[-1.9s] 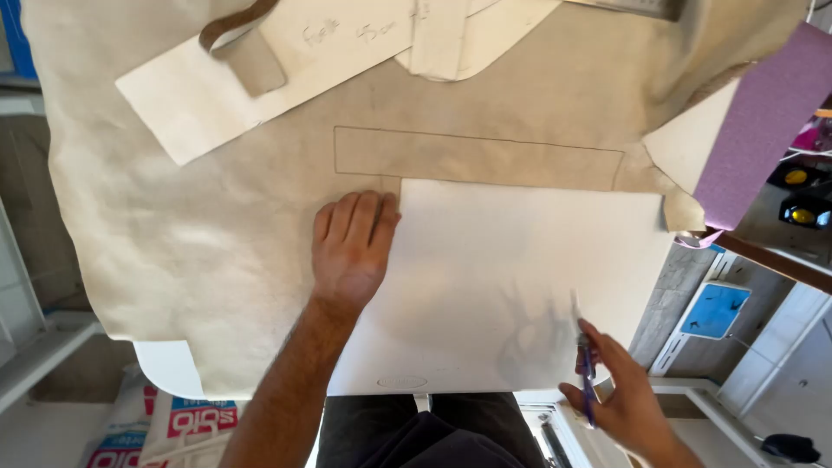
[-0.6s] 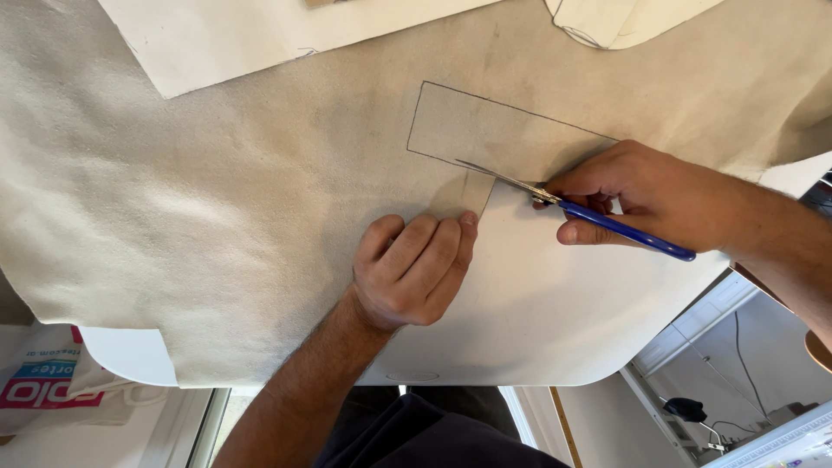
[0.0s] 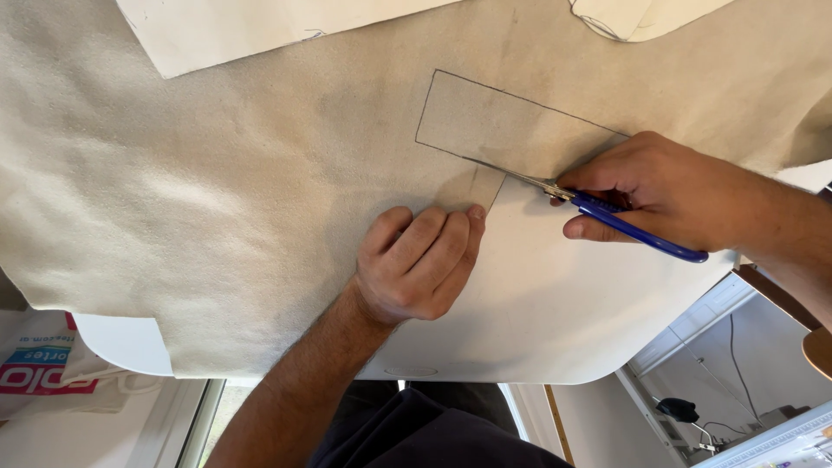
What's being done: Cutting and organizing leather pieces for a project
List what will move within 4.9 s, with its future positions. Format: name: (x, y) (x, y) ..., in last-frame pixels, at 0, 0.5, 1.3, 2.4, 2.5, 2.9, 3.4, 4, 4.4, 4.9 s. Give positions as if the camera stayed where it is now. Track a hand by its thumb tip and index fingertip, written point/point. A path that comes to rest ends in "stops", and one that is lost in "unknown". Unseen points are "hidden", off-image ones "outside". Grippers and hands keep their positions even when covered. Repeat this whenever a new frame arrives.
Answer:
blue-handled scissors: (572, 198) (571, 196) (554, 189) (539, 183) (539, 182) (585, 211) (478, 305) (523, 307) (438, 266) (398, 227)
large beige leather hide: (312, 159) (306, 159) (294, 163) (295, 164) (295, 163) (288, 152) (326, 80) (349, 90) (355, 58) (365, 27)
left hand: (475, 205)/(474, 226) (472, 205)/(469, 223) (468, 208)/(460, 233) (467, 211)/(457, 241) (467, 211)/(457, 241) (439, 244)/(450, 232) (438, 217)/(437, 157) (467, 181)/(459, 203) (328, 170)/(350, 186) (335, 178)/(344, 216)
right hand: (565, 235)/(617, 218) (566, 229)/(595, 219) (547, 221)/(583, 213) (530, 212)/(572, 204) (530, 209)/(571, 202) (572, 236)/(581, 236) (470, 320)/(437, 299) (511, 314)/(486, 293) (426, 280)/(401, 278) (379, 235)/(369, 266)

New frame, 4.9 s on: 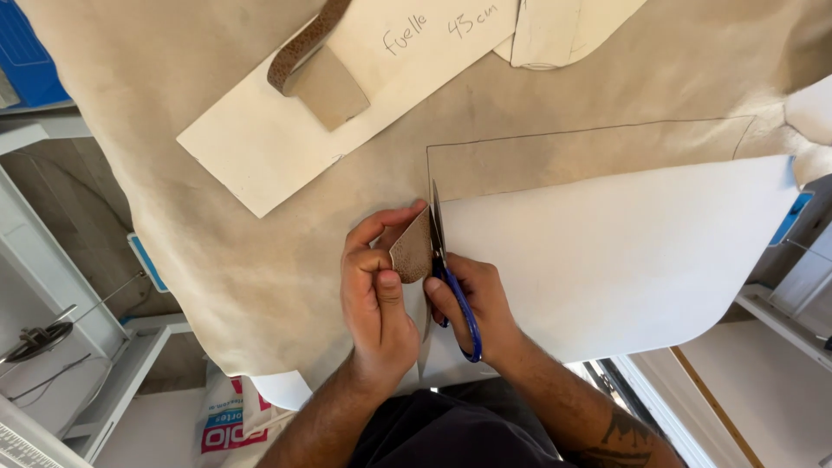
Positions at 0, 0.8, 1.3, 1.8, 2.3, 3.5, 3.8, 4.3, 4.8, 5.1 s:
blue-handled scissors: (441, 265) (438, 263) (436, 258) (435, 254) (437, 251) (658, 352) (779, 376) (770, 299) (781, 231) (784, 226)
long leather strip: (598, 152) (598, 152) (598, 152) (598, 152) (598, 152) (598, 152) (598, 152) (593, 161) (555, 164) (563, 163)
large beige leather hide: (370, 169) (365, 174) (366, 172) (367, 172) (369, 172) (448, 163) (448, 163) (539, 116) (539, 103) (549, 101)
left hand: (380, 268)/(395, 282) (364, 271)/(384, 285) (360, 274)/(382, 284) (356, 275)/(382, 286) (356, 276)/(382, 287) (608, 301)/(604, 270) (720, 253)/(638, 215) (755, 154)/(752, 194) (721, 180)/(706, 172) (733, 176)/(719, 171)
right hand: (428, 276)/(429, 299) (420, 266)/(426, 300) (418, 268)/(427, 301) (419, 261)/(427, 296) (417, 252)/(423, 292) (651, 367)/(628, 347) (770, 383)/(750, 366) (769, 310)/(737, 301) (776, 235)/(745, 254) (781, 224)/(756, 253)

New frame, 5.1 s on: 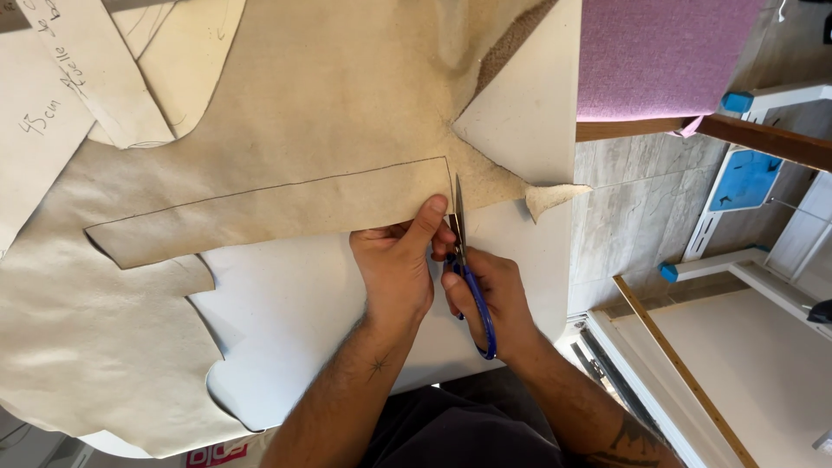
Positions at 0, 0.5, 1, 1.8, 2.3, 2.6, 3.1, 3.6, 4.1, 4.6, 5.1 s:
blue-handled scissors: (462, 263) (461, 265) (460, 263) (462, 257) (460, 259) (501, 328) (563, 290) (525, 188) (514, 164) (523, 163) (536, 160)
long leather strip: (276, 211) (276, 212) (274, 212) (274, 215) (271, 215) (265, 219) (261, 214) (259, 223) (278, 223) stops
large beige leather hide: (221, 156) (222, 160) (225, 158) (224, 162) (224, 161) (222, 166) (164, 181) (275, 131) (325, 113) (307, 117) (296, 125)
left hand: (445, 203)/(434, 199) (451, 202)/(440, 200) (449, 207)/(436, 200) (448, 206)/(436, 204) (444, 204)/(431, 205) (430, 206)/(428, 249) (416, 183)/(413, 220) (420, 193)/(433, 247) (423, 199)/(428, 256) (427, 201)/(430, 249) (426, 201)/(429, 242)
right hand: (444, 265)/(445, 293) (442, 273)/(444, 299) (445, 269)/(444, 299) (446, 256)/(449, 291) (446, 259)/(440, 281) (488, 343)/(480, 326) (556, 318)/(533, 291) (530, 222)/(536, 215) (516, 195)/(500, 190) (522, 191)/(515, 182) (533, 191)/(543, 178)

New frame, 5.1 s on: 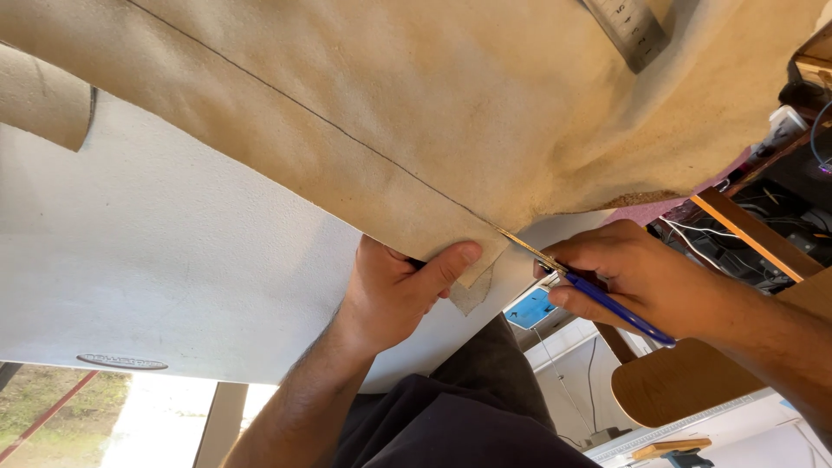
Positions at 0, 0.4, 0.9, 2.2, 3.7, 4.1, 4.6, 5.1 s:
blue-handled scissors: (567, 274) (566, 274) (545, 261) (530, 250) (500, 230) (480, 220) (465, 206) (457, 192)
long leather strip: (260, 130) (256, 126) (255, 121) (257, 121) (250, 116) (252, 112) (259, 109) (278, 111)
large beige leather hide: (429, 78) (429, 76) (428, 73) (430, 66) (411, 43) (391, 28) outside outside
left hand: (471, 246)/(445, 285) (470, 246)/(441, 284) (471, 248)/(448, 276) (473, 251)/(443, 279) (480, 256)/(460, 277) (475, 251)/(435, 291) (475, 250)/(443, 277) (489, 253)/(461, 207)
right hand: (551, 297)/(557, 289) (546, 293)/(555, 287) (529, 292)/(512, 261) (510, 270)/(545, 266) (479, 248)/(520, 253) (458, 244)/(488, 245) (442, 237)/(485, 231) (439, 225)/(462, 215)

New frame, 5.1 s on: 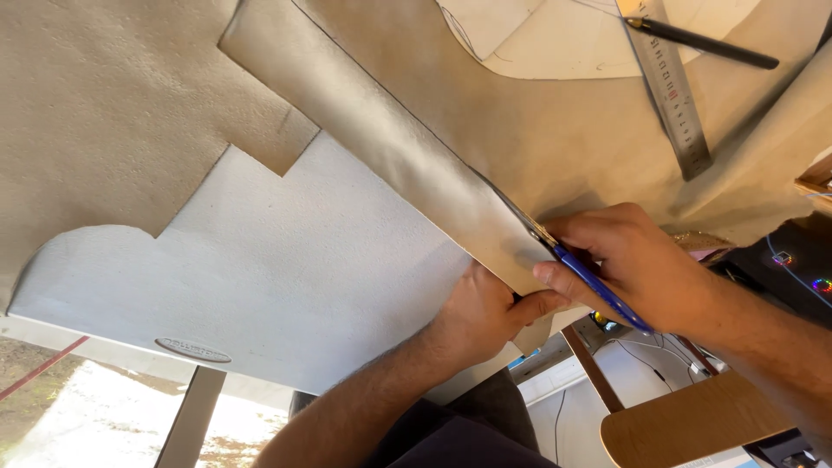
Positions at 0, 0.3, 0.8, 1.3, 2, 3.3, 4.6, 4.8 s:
blue-handled scissors: (553, 246) (552, 242) (541, 226) (530, 214) (516, 202) (483, 168) (448, 132) (446, 130)
long leather strip: (400, 159) (404, 160) (410, 158) (410, 155) (420, 163) (441, 162) (452, 159) (456, 157)
left hand: (562, 295)/(536, 255) (565, 294)/(548, 251) (571, 293)/(542, 236) (573, 294)/(538, 230) (577, 296)/(555, 246) (582, 291)/(562, 249) (583, 291)/(554, 259) (585, 292)/(553, 257)
right hand: (538, 269)/(551, 263) (539, 263)/(573, 267) (527, 250)/(552, 254) (519, 242)/(545, 245) (505, 227)/(548, 233) (478, 193)/(517, 202) (443, 169)/(497, 171) (438, 159)/(500, 169)

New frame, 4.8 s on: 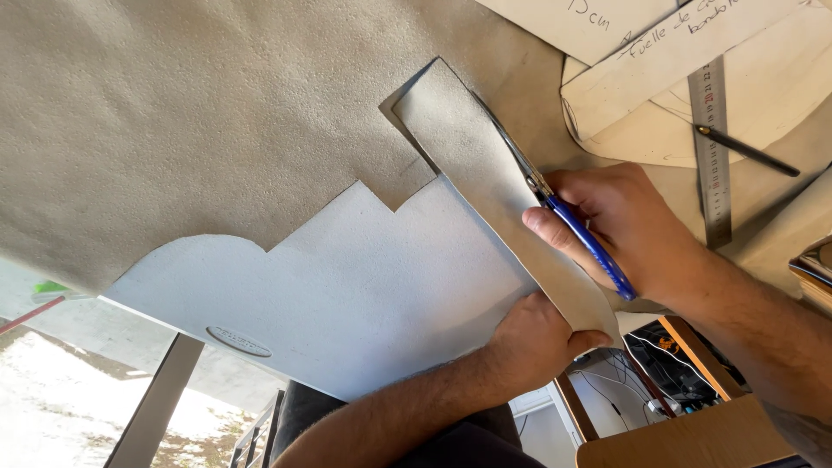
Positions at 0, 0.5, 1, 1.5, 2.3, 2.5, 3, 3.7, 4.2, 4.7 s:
blue-handled scissors: (549, 198) (539, 183) (534, 175) (529, 171) (568, 203) (620, 248) (564, 251) (557, 268) stops
long leather strip: (502, 198) (502, 197) (504, 196) (504, 197) (510, 213) (500, 226) (514, 374) outside outside outside
left hand: (610, 334)/(578, 298) (611, 336)/(575, 300) (610, 339)/(573, 308) (608, 340)/(570, 306) (598, 337)/(567, 304) (582, 360)/(577, 333) unknown
right hand: (528, 215)/(575, 230) (520, 203)/(566, 218) (514, 197)/(554, 212) (509, 197)/(567, 213) (539, 229)/(543, 191) (586, 267)/(623, 208) (535, 310)/(574, 282) outside outside outside

